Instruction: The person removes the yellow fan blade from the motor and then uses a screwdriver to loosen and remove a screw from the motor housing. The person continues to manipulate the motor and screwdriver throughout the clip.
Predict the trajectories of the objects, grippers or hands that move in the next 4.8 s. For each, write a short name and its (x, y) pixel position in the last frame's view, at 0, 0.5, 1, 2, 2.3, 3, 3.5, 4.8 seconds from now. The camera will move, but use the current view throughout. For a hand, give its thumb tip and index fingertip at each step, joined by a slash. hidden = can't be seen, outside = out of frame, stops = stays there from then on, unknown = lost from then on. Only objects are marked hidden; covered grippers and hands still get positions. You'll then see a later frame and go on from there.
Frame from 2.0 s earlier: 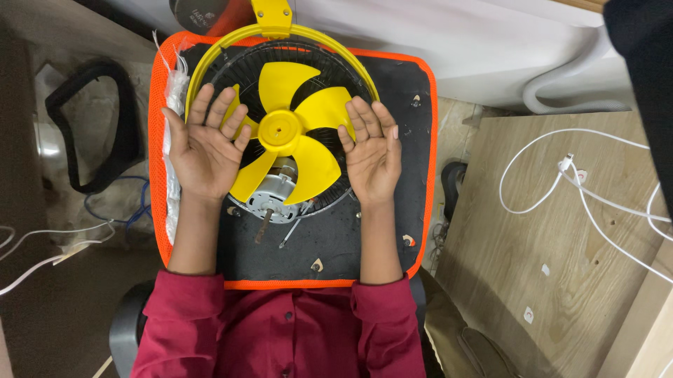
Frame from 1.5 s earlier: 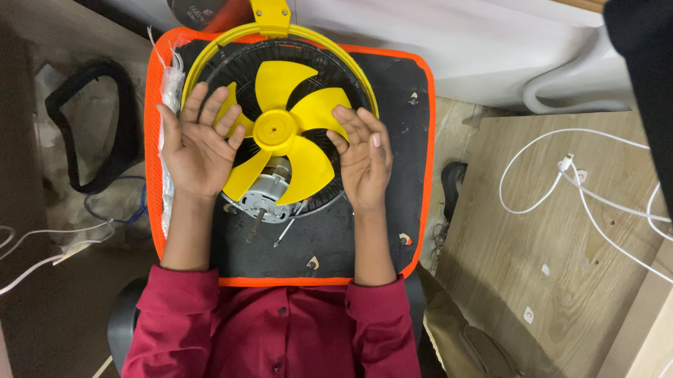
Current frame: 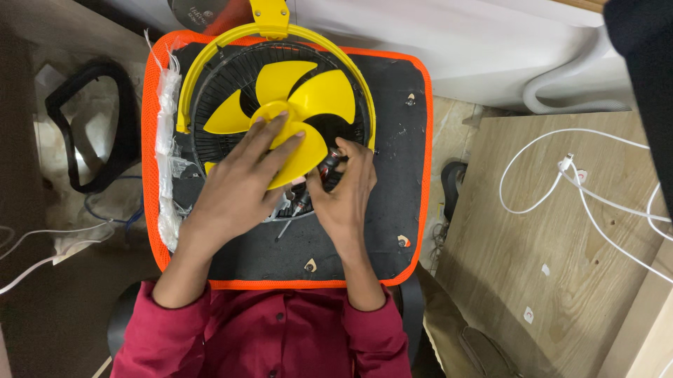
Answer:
yellow fan blade: (278, 120) (269, 112) (260, 105) (275, 73) stops
red and black screwdriver: (313, 186) (320, 166) (363, 150) (357, 151) (358, 152) (359, 154) (356, 154) (377, 173)
silver fan motor: (282, 204) (282, 204) (282, 204) (282, 204) (282, 204) (268, 193) (258, 163) (278, 166)
left hand: (284, 185)/(298, 133) (277, 171)/(284, 126) (168, 131)/(192, 114) (229, 193)/(229, 144) (263, 255)/(246, 174) (276, 224)/(245, 182) (271, 186)/(244, 136) (293, 170)/(291, 160)
right hand: (311, 170)/(339, 139) (326, 137)/(344, 121) (393, 136)/(412, 112) (378, 143)/(405, 120) (381, 142)/(403, 120) (390, 146)/(414, 128) (379, 144)/(406, 125) (377, 182)/(455, 193)

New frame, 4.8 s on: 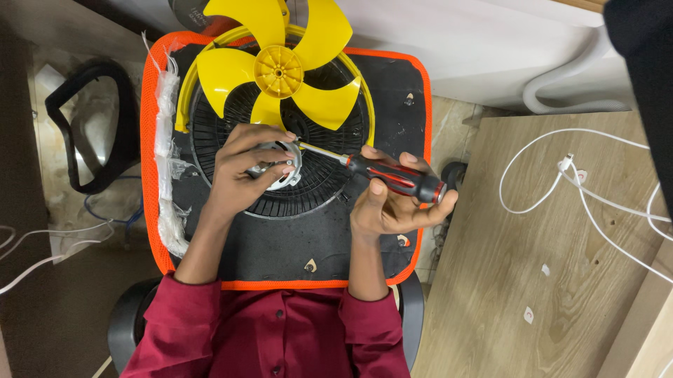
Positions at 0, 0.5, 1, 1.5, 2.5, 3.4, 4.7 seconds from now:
red and black screwdriver: (376, 171) (384, 151) (389, 170) (385, 178) (378, 181) (371, 165) (362, 155)
silver fan motor: (276, 165) (269, 160) (267, 164) (258, 169) (266, 165) (267, 163) (239, 155)
left hand: (292, 169)/(290, 159) (283, 161)/(284, 152) (284, 174)/(292, 163) (276, 178)/(281, 163) (293, 180)/(293, 170) (277, 165)/(286, 146) (292, 149)/(284, 115)
right hand: (376, 181)/(454, 192) (391, 156)/(477, 159) (407, 179)/(476, 175) (400, 189)/(464, 181) (386, 191)/(453, 190) (383, 173)/(447, 166) (371, 162)/(427, 149)

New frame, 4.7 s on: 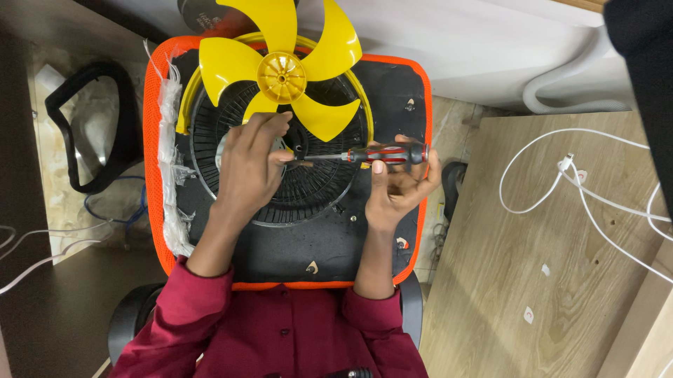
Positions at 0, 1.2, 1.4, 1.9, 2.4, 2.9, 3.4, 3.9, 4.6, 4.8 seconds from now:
red and black screwdriver: (366, 155) (344, 150) (342, 154) stops
left hand: (297, 149)/(288, 115) (260, 186)/(246, 130) (260, 186)/(247, 131) (256, 190)/(248, 132) (264, 193)/(248, 129) (260, 171)/(249, 135) (254, 167)/(249, 137) (246, 166)/(249, 136) stops
right hand: (375, 162)/(432, 150) (359, 161)/(405, 141) (358, 161)/(407, 141) (360, 159)/(405, 137) (362, 155)/(406, 133) (352, 162)/(404, 140) stops

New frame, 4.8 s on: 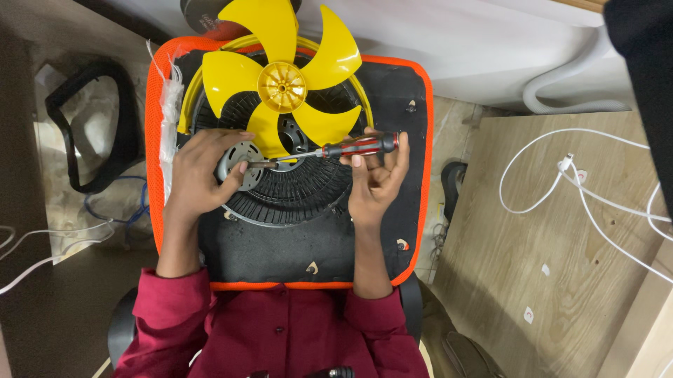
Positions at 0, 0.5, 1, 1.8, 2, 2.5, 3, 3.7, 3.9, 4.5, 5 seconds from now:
right hand: (356, 159)/(403, 135) (350, 161)/(403, 140) (348, 164)/(401, 140) (348, 165)/(402, 146) (350, 165)/(403, 146) (346, 169)/(401, 153) (358, 165)/(406, 147) (365, 166)/(403, 146) (362, 164)/(403, 145) (354, 164)/(400, 146) (352, 168)/(401, 146)

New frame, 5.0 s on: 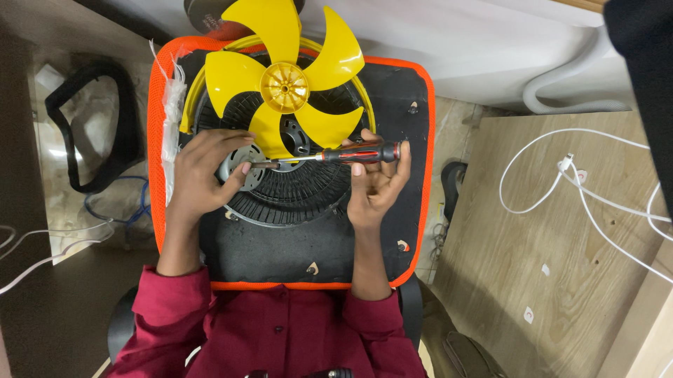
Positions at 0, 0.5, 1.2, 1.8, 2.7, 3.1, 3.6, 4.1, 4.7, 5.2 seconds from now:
red and black screwdriver: (339, 155) (340, 158) (340, 158) (339, 158) (338, 154) (338, 154) (339, 155) (352, 163) (331, 156) (341, 144)
right hand: (352, 168)/(402, 146) (352, 164)/(407, 145) (353, 165)/(405, 146) (354, 164)/(404, 144) (354, 165)/(402, 141) (356, 163)/(403, 141) (354, 161)/(402, 140) (373, 165)/(409, 147) (336, 141)/(366, 106) (257, 172)/(268, 162)

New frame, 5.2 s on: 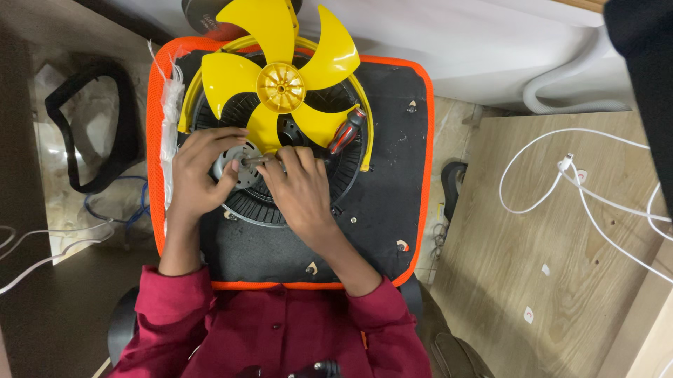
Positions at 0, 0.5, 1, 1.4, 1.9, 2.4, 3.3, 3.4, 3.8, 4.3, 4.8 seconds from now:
silver fan motor: (238, 164) (237, 165) (233, 166) (233, 164) (232, 163) (234, 162) (229, 153) stops
left hand: (238, 160)/(240, 142) (239, 163)/(242, 145) (210, 159)/(238, 126) (198, 163)/(237, 120) (179, 150)/(208, 119) (242, 194)/(226, 132) (228, 187)/(240, 124) stops
right hand: (258, 171)/(269, 161) (267, 164)/(270, 162) (260, 170)/(267, 171) (257, 164)/(274, 172) (265, 165)/(272, 170) (266, 165)/(268, 166) (255, 178)/(262, 155) (251, 175)/(264, 164) (247, 174)/(253, 158) (255, 176)/(256, 158) (256, 174)/(250, 161)

